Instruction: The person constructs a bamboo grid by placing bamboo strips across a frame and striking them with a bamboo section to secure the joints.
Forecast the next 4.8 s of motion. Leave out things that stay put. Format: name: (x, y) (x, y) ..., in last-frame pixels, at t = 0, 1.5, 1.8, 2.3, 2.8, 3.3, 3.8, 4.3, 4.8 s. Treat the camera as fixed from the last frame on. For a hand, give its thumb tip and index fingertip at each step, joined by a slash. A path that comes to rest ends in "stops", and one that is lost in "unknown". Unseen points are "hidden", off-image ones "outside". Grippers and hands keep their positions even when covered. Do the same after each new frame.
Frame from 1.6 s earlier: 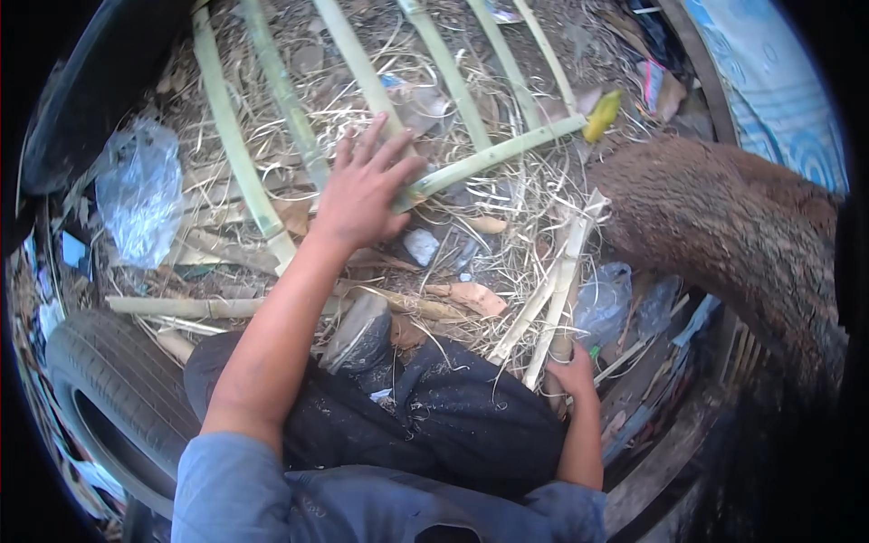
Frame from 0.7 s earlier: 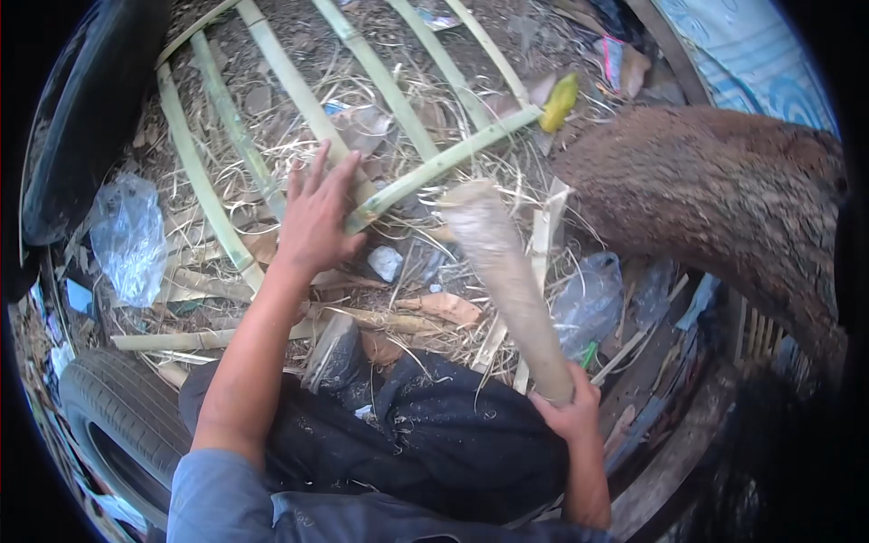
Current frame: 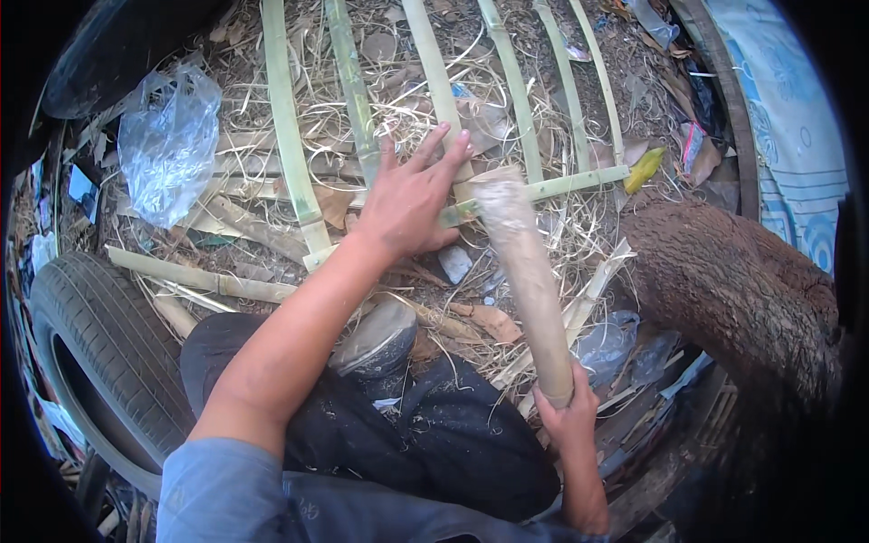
thick bamboo section: (531, 285) (524, 290) (569, 296) (523, 288) (574, 291) (536, 293) (533, 281) (582, 291) (564, 283)
left hand: (450, 226)/(467, 137) (451, 219)/(463, 134) (456, 224)/(466, 138) (455, 224)/(464, 139) (457, 223)/(469, 138) (451, 225)/(475, 159) stops

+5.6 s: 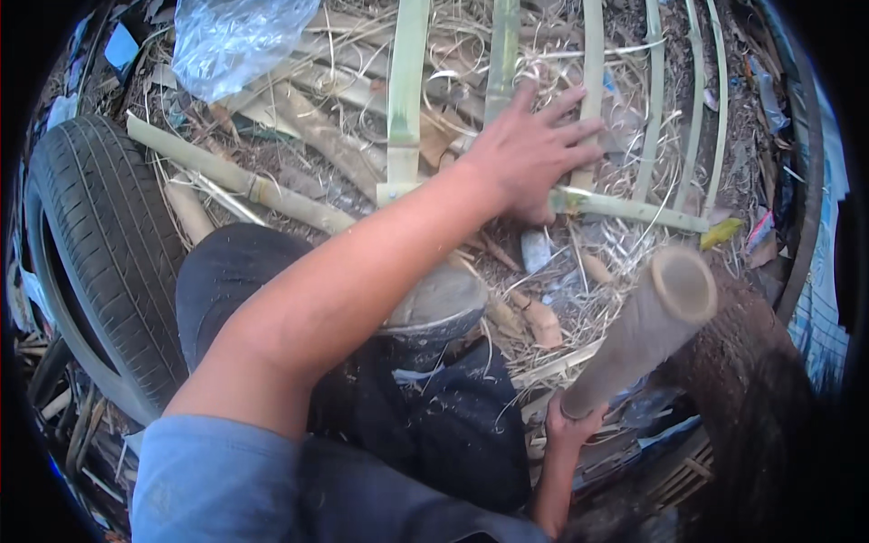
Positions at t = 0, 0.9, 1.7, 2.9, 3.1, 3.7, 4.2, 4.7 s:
thick bamboo section: (631, 342) (646, 318) (662, 352) (584, 287) (648, 367) (615, 290) (578, 280) (579, 285)
right hand: (555, 387)/(589, 376) (563, 381)/(592, 370) (561, 383)/(597, 374) (560, 376)/(588, 360) (562, 384)/(597, 372) (562, 365)/(593, 355) (544, 387)/(575, 372) (547, 373)/(578, 362)

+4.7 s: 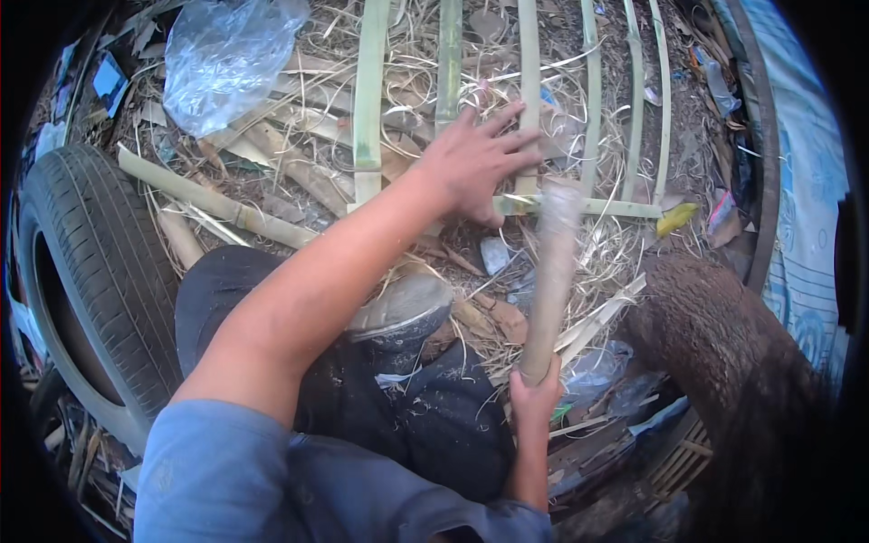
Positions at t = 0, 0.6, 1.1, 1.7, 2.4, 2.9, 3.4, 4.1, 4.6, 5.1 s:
thick bamboo section: (550, 285) (608, 323) (533, 286) (547, 273) (547, 260) (538, 263) (545, 250) (538, 262) stops
left hand: (499, 218)/(545, 154) (496, 222)/(545, 147) (490, 223)/(550, 146) (483, 212)/(535, 148) (447, 235)/(474, 162) unknown
right hand: (528, 370)/(556, 357) (517, 380)/(551, 369) (507, 372)/(534, 357) (512, 358)/(542, 344) (505, 348)/(537, 330) (499, 351)/(535, 334) (500, 354)/(534, 338) (502, 351)/(535, 336) stops

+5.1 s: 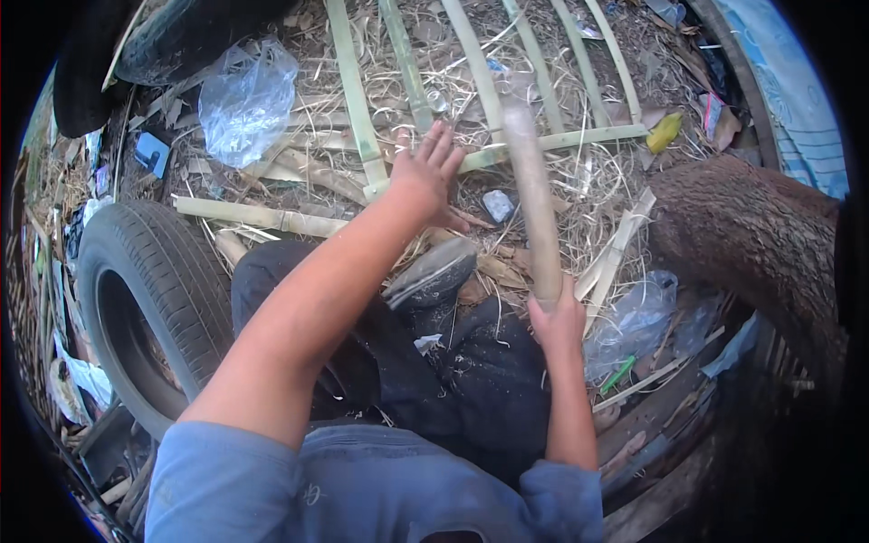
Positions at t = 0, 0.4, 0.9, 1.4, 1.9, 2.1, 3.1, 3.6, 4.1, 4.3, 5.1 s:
thick bamboo section: (536, 206) (557, 193) (534, 198) (583, 185) (539, 200) (561, 188) (520, 202) (523, 206) (568, 183) (547, 178) (544, 179)
right hand: (536, 296)/(562, 274) (532, 298)/(563, 276) (533, 299)/(563, 274) (539, 294)/(567, 268) (542, 294)/(566, 276) (540, 293)/(564, 272) (539, 279)/(562, 255) (540, 294)/(565, 271) (552, 284)/(577, 261) (546, 266)/(568, 240) (546, 304)/(568, 288)

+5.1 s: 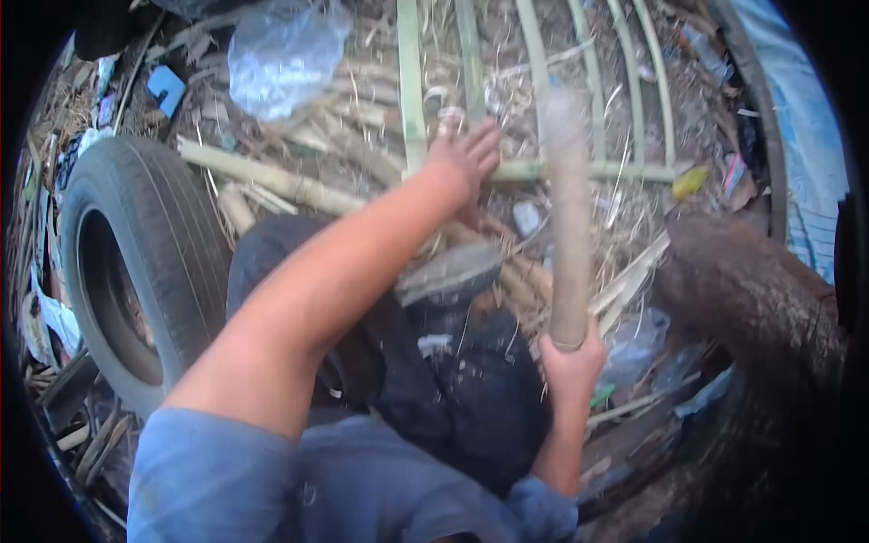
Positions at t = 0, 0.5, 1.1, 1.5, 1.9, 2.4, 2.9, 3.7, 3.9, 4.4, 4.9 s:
thick bamboo section: (570, 220) (570, 227) (570, 232) (659, 260) (549, 235) (604, 246) (578, 230) (630, 237) (663, 291) (613, 275) (610, 317)
right hand: (545, 338)/(568, 327) (553, 319)/(570, 307) (553, 320)/(572, 307) (565, 333)/(581, 323) (544, 331)/(564, 320) (565, 325)/(583, 310) (557, 322)/(573, 307) (590, 342)/(609, 333) (616, 367)/(635, 359) (568, 332)/(589, 321) outside

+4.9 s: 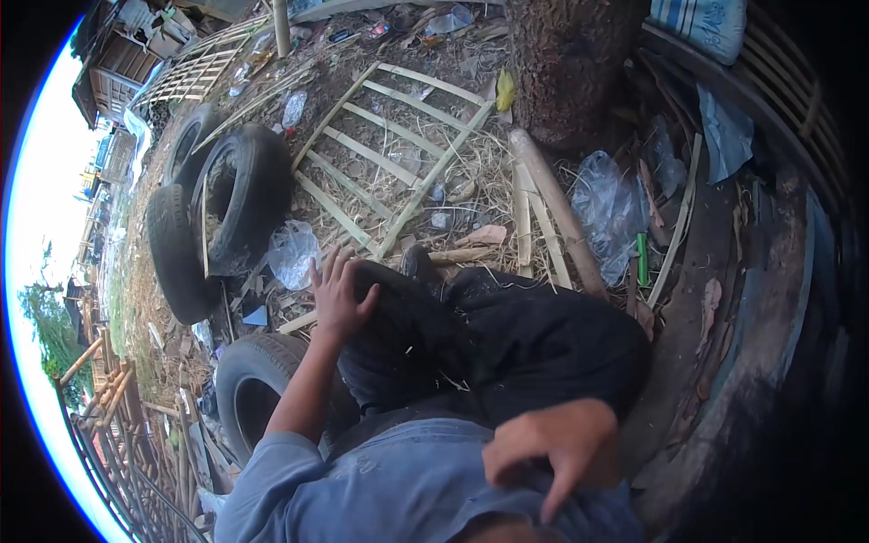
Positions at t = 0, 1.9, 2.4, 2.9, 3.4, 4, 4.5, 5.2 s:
thick bamboo section: (558, 210) (558, 210) (558, 210) (558, 210) (558, 210) (570, 209) (573, 187) (482, 198)
green bamboo strip grid: (388, 149) (395, 165) (390, 163) (394, 163) (394, 169) (393, 152) stops
left hand: (375, 288)/(362, 260) (419, 225)/(411, 216) (416, 221)/(410, 213) (415, 220)/(408, 210) (416, 223)/(410, 211) (429, 230)/(401, 194) stops
right hand: (534, 503)/(496, 474) (440, 210)/(450, 197) (430, 205)/(441, 195) (429, 209)/(434, 197) (446, 205)/(451, 186) (575, 258)/(594, 233) (588, 256)/(606, 239) (511, 249)/(519, 225)

